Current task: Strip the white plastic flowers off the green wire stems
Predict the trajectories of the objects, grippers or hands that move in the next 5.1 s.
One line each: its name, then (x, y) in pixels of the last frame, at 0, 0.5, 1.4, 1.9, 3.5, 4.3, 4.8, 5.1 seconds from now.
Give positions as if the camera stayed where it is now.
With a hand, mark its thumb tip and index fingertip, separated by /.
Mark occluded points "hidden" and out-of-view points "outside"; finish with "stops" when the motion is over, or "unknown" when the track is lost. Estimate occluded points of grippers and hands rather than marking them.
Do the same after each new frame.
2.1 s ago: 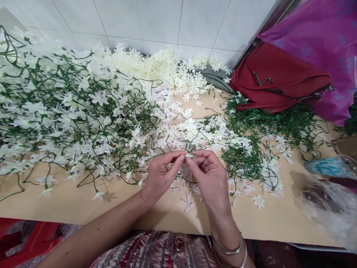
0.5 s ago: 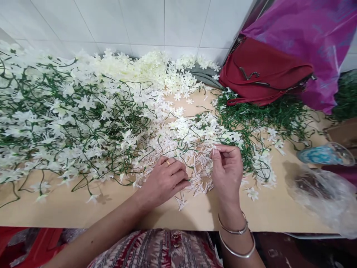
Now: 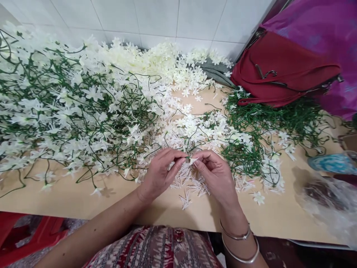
green wire sprig with white flowers: (189, 156) (189, 158) (187, 157) (187, 147) hidden (176, 153) (185, 151) (184, 150)
left hand: (184, 160)/(188, 158) (185, 161)/(189, 161) (184, 159)/(186, 162) (174, 149)/(180, 142) (190, 162)/(195, 154) (180, 158)/(181, 159) (185, 154)/(188, 156) (182, 148)/(182, 150)
right hand: (194, 160)/(193, 159) (192, 161)/(193, 163) (188, 158)/(189, 162) (203, 154)/(204, 154) unknown

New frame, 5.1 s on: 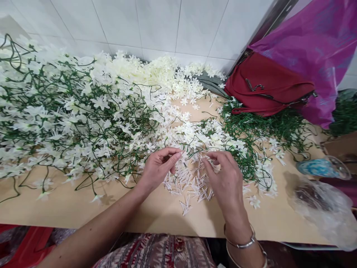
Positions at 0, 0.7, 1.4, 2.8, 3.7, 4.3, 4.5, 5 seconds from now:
green wire sprig with white flowers: (185, 156) (187, 156) (189, 161) (190, 161) (188, 165) (189, 165) stops
left hand: (182, 154)/(182, 155) (183, 157)/(181, 148) (188, 161)/(188, 157) (180, 156)/(185, 153) (186, 162)/(190, 160) (186, 162)/(189, 161) (188, 164)/(189, 165) (189, 165)/(189, 167)
right hand: (204, 159)/(204, 158) (200, 158)/(203, 159) (192, 160)/(196, 158) (199, 159)/(198, 160) (191, 165)/(191, 165) (192, 164)/(193, 165) (191, 165)/(191, 166) (194, 165)/(194, 167)

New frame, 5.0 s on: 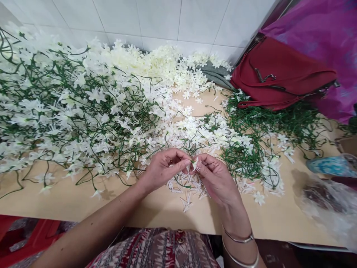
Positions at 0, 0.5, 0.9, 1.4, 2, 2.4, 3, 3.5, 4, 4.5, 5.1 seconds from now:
green wire sprig with white flowers: (192, 164) (193, 163) (191, 164) (189, 162) (193, 162) (191, 163) (188, 158) (184, 149) (190, 149) (193, 152) (195, 151)
left hand: (191, 162)/(190, 163) (191, 163)/(190, 166) (190, 163)/(187, 166) (188, 161)/(186, 165) (191, 162)/(189, 165) (191, 162)/(188, 166) (184, 159)/(183, 160) (178, 153)/(183, 146) (175, 151)/(183, 149) (171, 150)/(183, 162) (183, 155)/(190, 152)
right hand: (196, 162)/(196, 164) (196, 162)/(196, 165) (192, 162)/(193, 165) (189, 159)/(191, 162) (195, 160)/(196, 159) (192, 161)/(195, 163) (215, 160)/(216, 158) (214, 158)/(212, 159) (209, 148)/(203, 142) (205, 148)/(204, 142) (220, 147)/(215, 151)

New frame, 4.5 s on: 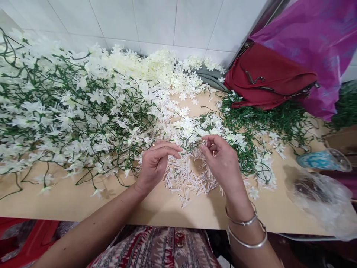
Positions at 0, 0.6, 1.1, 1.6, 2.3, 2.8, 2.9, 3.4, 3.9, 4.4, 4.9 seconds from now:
green wire sprig with white flowers: (190, 150) (192, 149) (185, 151) (181, 152) (184, 152) (189, 151) (188, 153) (185, 159) (177, 159) (174, 172) (192, 160)
left hand: (169, 148)/(181, 159) (180, 153)/(187, 150) (179, 150)/(181, 150) (176, 146)/(178, 146) (182, 151)/(185, 150) (170, 143)/(178, 135) (173, 146)/(180, 134) (174, 150)/(180, 143) (186, 155)/(189, 152) (183, 155)/(186, 148) (186, 158)/(187, 158)
right hand: (201, 146)/(200, 141) (215, 145)/(210, 149) (190, 153)/(193, 152) (189, 153)/(189, 151) (186, 152)/(192, 147) (199, 150)/(198, 152) (197, 153)/(195, 156) (189, 162)/(189, 164) (178, 178)/(170, 169) (181, 183)/(174, 182) (198, 161)/(197, 161)

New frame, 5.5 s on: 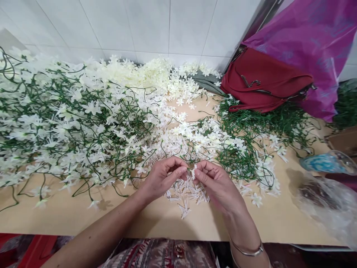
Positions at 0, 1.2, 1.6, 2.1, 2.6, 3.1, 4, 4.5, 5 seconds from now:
green wire sprig with white flowers: (191, 170) (188, 170) (188, 167) (186, 170) (137, 138) hidden hidden hidden hidden
green wire sprig with white flowers: hidden hidden hidden hidden hidden (193, 152) (180, 151) (186, 151) (184, 156)
left hand: (187, 168)/(187, 172) (187, 169)/(186, 173) (185, 168)/(187, 167) (185, 170)/(185, 175) (136, 143)/(125, 124) (183, 162)/(195, 154) (182, 155)/(179, 146) (179, 155)/(175, 137) (183, 158)/(182, 159)
right hand: (193, 170)/(196, 172) (187, 167)/(190, 172) (190, 167)/(191, 167) (185, 166)/(189, 170) (216, 165)/(215, 168) (198, 147)/(200, 150) (190, 160)/(183, 160) (197, 150)/(194, 151) (186, 161)/(190, 151)

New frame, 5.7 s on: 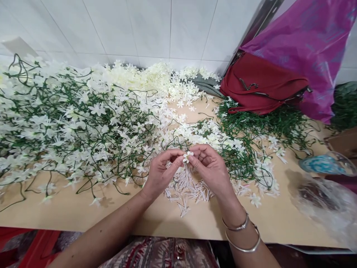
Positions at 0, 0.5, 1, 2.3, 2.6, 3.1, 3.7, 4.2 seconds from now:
left hand: (183, 158)/(186, 155) (183, 157)/(184, 158) (177, 153)/(177, 156) (179, 152)/(173, 148) (178, 156)/(185, 160) (185, 158)/(187, 157) (183, 156)/(184, 160) (182, 159)/(183, 164)
right hand: (188, 156)/(189, 151) (186, 157)/(187, 153) (189, 156)/(185, 158) (195, 152)/(200, 152) (194, 151)/(198, 149) (190, 154)/(195, 157) (188, 155)/(190, 157) (209, 147)/(210, 151)

